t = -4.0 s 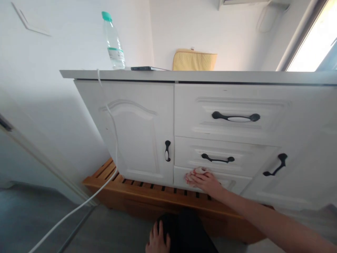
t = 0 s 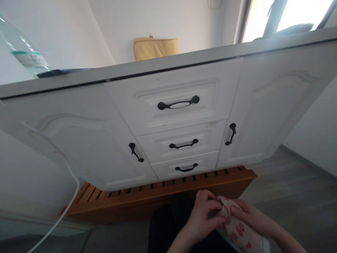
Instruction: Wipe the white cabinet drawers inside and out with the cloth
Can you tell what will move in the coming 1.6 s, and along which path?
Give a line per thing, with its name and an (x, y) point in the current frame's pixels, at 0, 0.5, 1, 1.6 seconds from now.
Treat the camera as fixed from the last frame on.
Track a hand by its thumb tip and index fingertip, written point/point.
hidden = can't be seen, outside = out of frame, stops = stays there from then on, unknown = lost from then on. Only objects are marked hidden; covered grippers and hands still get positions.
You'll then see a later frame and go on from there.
white cloth with red print: (239, 228) (233, 218) (217, 213) (214, 216)
left hand: (230, 226)/(224, 215) (209, 200)/(204, 196) (217, 215)/(212, 190) (216, 222)/(208, 193)
right hand: (228, 209)/(220, 211) (232, 202)/(220, 194) unknown

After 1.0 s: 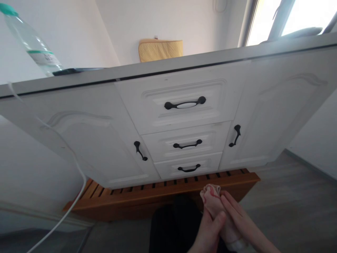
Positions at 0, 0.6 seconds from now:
left hand: (221, 214)/(215, 190) (220, 221)/(211, 193)

